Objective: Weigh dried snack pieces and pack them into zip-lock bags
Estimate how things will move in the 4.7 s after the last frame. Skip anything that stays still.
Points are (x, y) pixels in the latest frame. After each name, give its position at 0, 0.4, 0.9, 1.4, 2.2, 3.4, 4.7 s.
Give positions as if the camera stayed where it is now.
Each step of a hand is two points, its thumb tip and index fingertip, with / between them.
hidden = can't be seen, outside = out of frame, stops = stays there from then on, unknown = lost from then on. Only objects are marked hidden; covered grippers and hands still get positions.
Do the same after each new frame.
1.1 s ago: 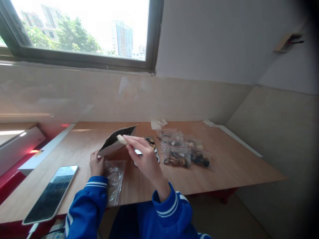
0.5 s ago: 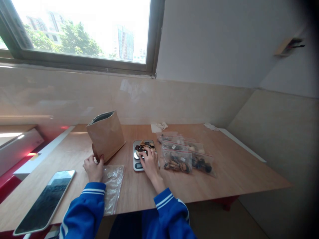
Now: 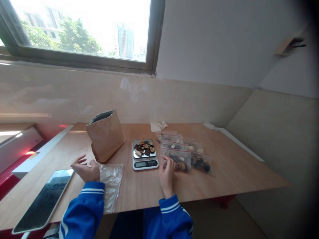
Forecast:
clear zip-lock bag: (112, 186) (112, 186) (107, 183) (119, 172) (119, 149) (124, 156) (122, 156)
handful of dried snack pieces: (146, 151) (146, 151) (146, 151) (146, 151) (146, 151) (147, 149) (124, 156)
left hand: (93, 161)/(83, 155) (106, 151)/(109, 149) (120, 187)/(120, 181) (122, 177)/(120, 166) (118, 152)/(117, 149) (118, 153)/(117, 153) (114, 153)/(114, 153)
right hand: (164, 163)/(163, 158) (164, 163)/(159, 159) (166, 165)/(163, 161) (129, 173)/(129, 174) (162, 166)/(159, 169) (149, 151)/(149, 146) (127, 152)/(120, 143)

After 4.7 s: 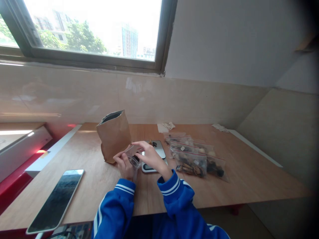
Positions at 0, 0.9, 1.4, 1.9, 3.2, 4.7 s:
handful of dried snack pieces: hidden (156, 155) (141, 147) hidden hidden hidden
handful of dried snack pieces: (153, 144) (153, 144) (151, 144) (149, 143) (137, 145) (138, 154)
right hand: (137, 153)/(131, 144) (153, 154)/(150, 151) (139, 150)/(138, 146) (145, 142)/(142, 139) (134, 148)/(132, 143) (149, 152)/(149, 147)

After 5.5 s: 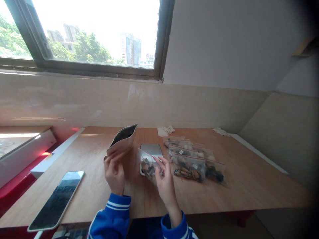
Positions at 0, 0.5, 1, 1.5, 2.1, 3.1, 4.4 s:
brown paper pouch: (121, 145) (126, 135) stops
clear zip-lock bag: (150, 166) (155, 165) (148, 163) (148, 170) (159, 172) (155, 181) (154, 183)
left hand: (122, 159)/(121, 153) (121, 142)/(112, 135) (148, 172)/(146, 164) (138, 174)/(135, 164) (159, 170)/(160, 167) (138, 174)/(138, 169) (139, 176)/(138, 176)
right hand: (157, 168)/(158, 158) (167, 167)/(162, 162) (169, 165)/(161, 158) (169, 167)/(162, 165) (173, 168)/(164, 162) (172, 170)/(166, 167) (170, 173)/(170, 171)

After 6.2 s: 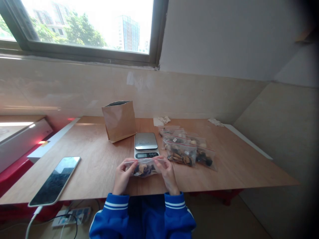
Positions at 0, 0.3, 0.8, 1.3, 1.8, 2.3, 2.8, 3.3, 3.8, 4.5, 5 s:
clear zip-lock bag: (145, 167) (144, 168) (143, 170) (143, 170) (143, 171) (143, 170) (145, 169) (148, 167) (180, 159) (179, 164) (178, 163)
left hand: (137, 163)/(136, 162) (135, 163)/(134, 161) (137, 165)/(137, 161) (137, 165)/(137, 165) (140, 166)/(141, 166) (142, 166)/(143, 165) (143, 164)/(144, 162) (138, 156)/(148, 160) (145, 160)/(151, 165) (122, 162)/(127, 165) (111, 143)/(99, 137)
right hand: (156, 161)/(154, 159) (155, 161)/(155, 161) (151, 164)/(149, 164) (152, 164)/(152, 166) (149, 165)/(147, 165) (148, 164)/(145, 163) (147, 162)/(146, 163) (159, 159)/(155, 161) (192, 152)/(191, 152) (183, 160)/(182, 153) (183, 160)/(181, 154)

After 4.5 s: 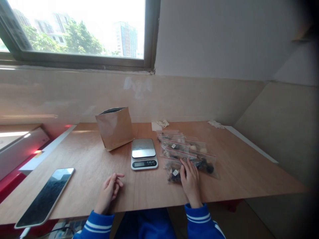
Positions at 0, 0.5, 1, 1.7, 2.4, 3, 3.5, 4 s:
clear zip-lock bag: (178, 172) (177, 172) (178, 171) (178, 171) (177, 171) (180, 173) (136, 167) (116, 168)
left hand: (117, 173)/(123, 176) (107, 152)/(94, 146) (110, 145)/(109, 140) (103, 175)/(103, 167) (104, 175)/(103, 167) (104, 175)/(104, 168) (130, 182)/(135, 186) (119, 175)/(125, 183)
right hand: (182, 168)/(181, 160) (182, 168)/(180, 161) (183, 167)/(180, 161) (185, 166)/(188, 156) (179, 164)/(176, 158) (183, 164)/(181, 163) (143, 167)/(140, 167) (119, 179)/(120, 179)

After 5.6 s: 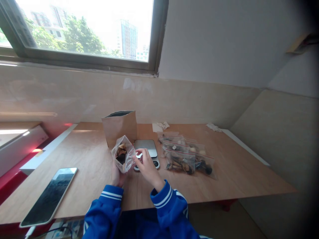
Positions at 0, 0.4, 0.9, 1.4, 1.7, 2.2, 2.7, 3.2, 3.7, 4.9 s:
clear zip-lock bag: (123, 154) (126, 156) (128, 159) (127, 159) (126, 158) (125, 158) (126, 157) (126, 157) (123, 158) hidden
pinch of dark dried snack pieces: hidden hidden hidden hidden (131, 155) (124, 139) (119, 103) (115, 117) hidden hidden
right hand: (135, 155)/(135, 153) (129, 150)/(124, 149) (125, 158)/(123, 150) (122, 158)/(121, 151) (125, 155)/(123, 155) (125, 140)/(124, 138) (119, 104)/(117, 104) (115, 116)/(112, 117) (116, 124)/(110, 117) (123, 156)/(123, 156)

